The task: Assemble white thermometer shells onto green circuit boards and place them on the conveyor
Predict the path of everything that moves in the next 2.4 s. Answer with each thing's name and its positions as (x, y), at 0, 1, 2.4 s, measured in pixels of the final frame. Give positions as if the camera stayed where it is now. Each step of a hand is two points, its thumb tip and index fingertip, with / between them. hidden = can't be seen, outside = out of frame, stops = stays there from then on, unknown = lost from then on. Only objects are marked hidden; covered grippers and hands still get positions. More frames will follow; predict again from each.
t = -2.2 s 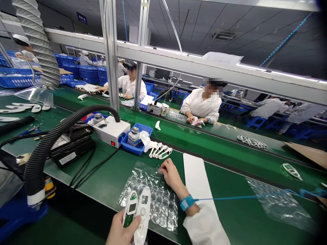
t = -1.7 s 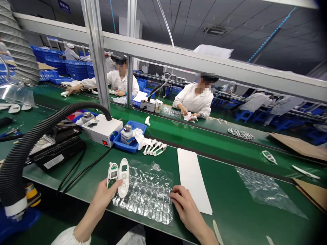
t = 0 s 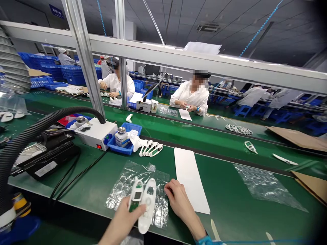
white thermometer body with green circuit board: (136, 196) (139, 205) outside
white thermometer front shell with buttons: (148, 206) (151, 212) hidden
left hand: (143, 201)/(141, 200) (151, 209)/(149, 209) outside
right hand: (167, 187)/(166, 193) (158, 192)/(159, 201) unknown

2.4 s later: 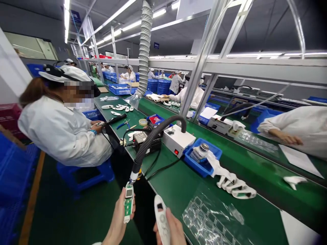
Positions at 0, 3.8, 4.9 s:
white thermometer body with green circuit board: (129, 202) outside outside
left hand: (127, 186)/(133, 194) outside outside

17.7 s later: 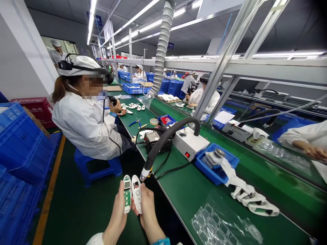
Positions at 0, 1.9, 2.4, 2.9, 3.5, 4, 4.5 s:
white thermometer body with green circuit board: (127, 194) outside hidden hidden outside outside outside
white thermometer front shell with buttons: (137, 194) outside hidden hidden outside outside outside
left hand: (128, 181)/(135, 197) outside unknown

